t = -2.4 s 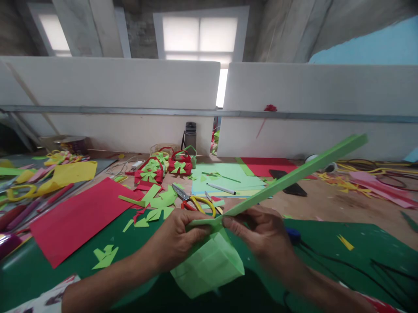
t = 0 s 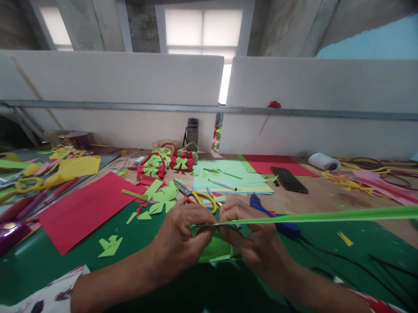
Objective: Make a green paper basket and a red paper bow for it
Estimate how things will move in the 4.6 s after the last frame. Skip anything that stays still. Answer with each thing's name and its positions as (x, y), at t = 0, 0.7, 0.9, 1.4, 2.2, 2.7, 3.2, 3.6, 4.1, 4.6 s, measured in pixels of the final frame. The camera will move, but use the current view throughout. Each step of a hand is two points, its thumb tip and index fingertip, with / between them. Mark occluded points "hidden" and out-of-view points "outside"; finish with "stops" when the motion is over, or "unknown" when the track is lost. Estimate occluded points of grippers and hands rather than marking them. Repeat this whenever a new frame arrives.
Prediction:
green paper basket: (214, 245) (217, 243) (219, 243) (218, 247) (217, 219) (216, 203) (197, 204) (204, 252) (205, 263) (200, 249)
long green paper strip: (317, 217) (319, 214) (321, 210) (317, 207) (324, 188) (304, 196) (250, 190) (241, 214) (214, 211) (215, 207)
blue hot glue gun: (277, 223) (277, 223) (277, 223) (277, 223) (277, 223) (277, 223) (277, 223) (277, 223) (277, 223) (267, 217)
left hand: (211, 226)/(219, 236) (216, 222)/(219, 232) (216, 221)/(219, 233) (212, 220)/(218, 227) (198, 193)/(204, 183) (199, 198)/(205, 196) (185, 187)/(195, 188) (204, 226)/(205, 240) (201, 229)/(186, 234) (193, 218)/(192, 230)
right hand: (221, 224)/(222, 234) (225, 220)/(224, 233) (226, 221)/(224, 233) (221, 220)/(222, 233) (231, 198)/(228, 200) (236, 191)/(234, 190) (247, 176)/(240, 185) (243, 181)/(243, 171) (223, 209)/(221, 183) (270, 223)/(262, 210)

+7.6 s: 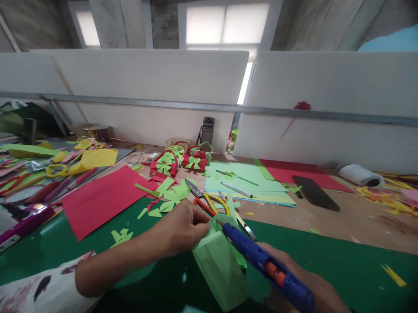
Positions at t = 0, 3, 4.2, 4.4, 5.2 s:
green paper basket: (221, 263) (221, 265) (216, 273) (221, 284) (228, 285)
long green paper strip: (231, 208) (233, 210) (237, 219) (239, 225) (229, 222)
left hand: (213, 230)/(215, 245) (214, 231)/(216, 244) (209, 238)/(206, 251) (213, 247)/(210, 261) (222, 246)/(220, 256)

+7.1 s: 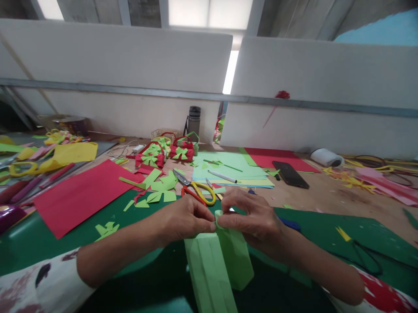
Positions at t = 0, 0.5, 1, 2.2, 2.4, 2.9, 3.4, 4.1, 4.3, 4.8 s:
green paper basket: (218, 263) (219, 263) (220, 264) (218, 256) (217, 255) (218, 247) (217, 251) (219, 248) (218, 247) (217, 244)
long green paper strip: (218, 217) (218, 217) (216, 218) (214, 208) (213, 207) (214, 204) (215, 206) (217, 210) (218, 207) hidden
left hand: (216, 230)/(218, 237) (217, 230)/(215, 238) (215, 232)/(209, 240) (217, 217)/(209, 220) (216, 216)/(208, 219) (212, 211)/(210, 210) (211, 210)/(218, 210) (205, 211)/(208, 217) (204, 209)/(206, 216) (207, 212)/(209, 218)
right hand: (232, 213)/(221, 228) (230, 214)/(220, 229) (228, 216)/(218, 230) (220, 214)/(225, 224) (219, 213)/(224, 225) (221, 209)/(223, 221) (218, 209)/(218, 222) (218, 211)/(215, 218) (218, 208)/(212, 210) (217, 209)/(214, 218)

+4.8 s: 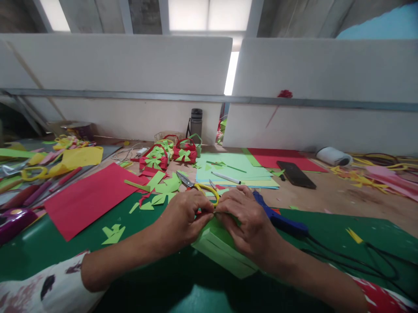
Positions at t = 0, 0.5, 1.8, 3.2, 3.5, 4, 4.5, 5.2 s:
green paper basket: (222, 246) (220, 248) (222, 251) (211, 208) (215, 214) (222, 227) (210, 234) (207, 235)
long green paper strip: hidden hidden (221, 215) (231, 174) (236, 176) (201, 197) (203, 185) (199, 190)
left hand: (211, 214)/(214, 220) (207, 219)/(212, 225) (204, 217)/(211, 224) (189, 192)/(190, 197) (193, 196)/(193, 200) (191, 187)/(193, 180) (211, 211)/(215, 217) (204, 209)/(206, 214)
right hand: (221, 211)/(218, 220) (217, 211)/(216, 224) (223, 216)/(221, 225) (253, 202)/(246, 206) (251, 211)/(248, 221) (238, 207)/(235, 178) (223, 212)/(216, 199) (217, 213)/(212, 215)

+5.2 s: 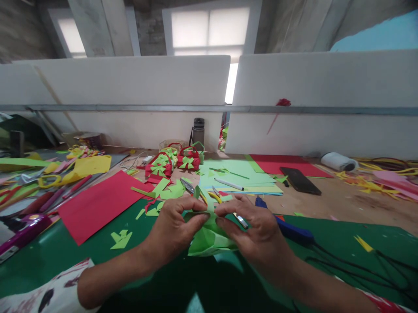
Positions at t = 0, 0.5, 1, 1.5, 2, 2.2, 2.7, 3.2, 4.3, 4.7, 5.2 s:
green paper basket: (210, 238) (213, 242) (217, 243) (219, 242) (224, 237) (224, 234) (225, 234) (223, 230) (225, 233) stops
long green paper strip: (202, 196) (204, 196) (206, 197) (212, 197) hidden hidden hidden hidden hidden hidden hidden
left hand: (207, 214)/(210, 218) (209, 215)/(212, 223) (210, 216)/(215, 227) (213, 214)/(217, 223) (221, 209)/(225, 221) (219, 211)/(225, 220) (217, 212)/(222, 220) (215, 210)/(220, 219) (220, 211)/(220, 221) (219, 213)/(219, 224) (217, 214)/(220, 220)
right hand: (220, 217)/(214, 219) (225, 215)/(216, 223) (231, 217)/(219, 226) (231, 212)/(224, 226) (231, 209)/(224, 219) (230, 207)/(223, 219) (226, 212)/(227, 222) (229, 208)/(225, 221) (235, 208)/(223, 220) (232, 212)/(229, 227) (231, 208)/(225, 222)

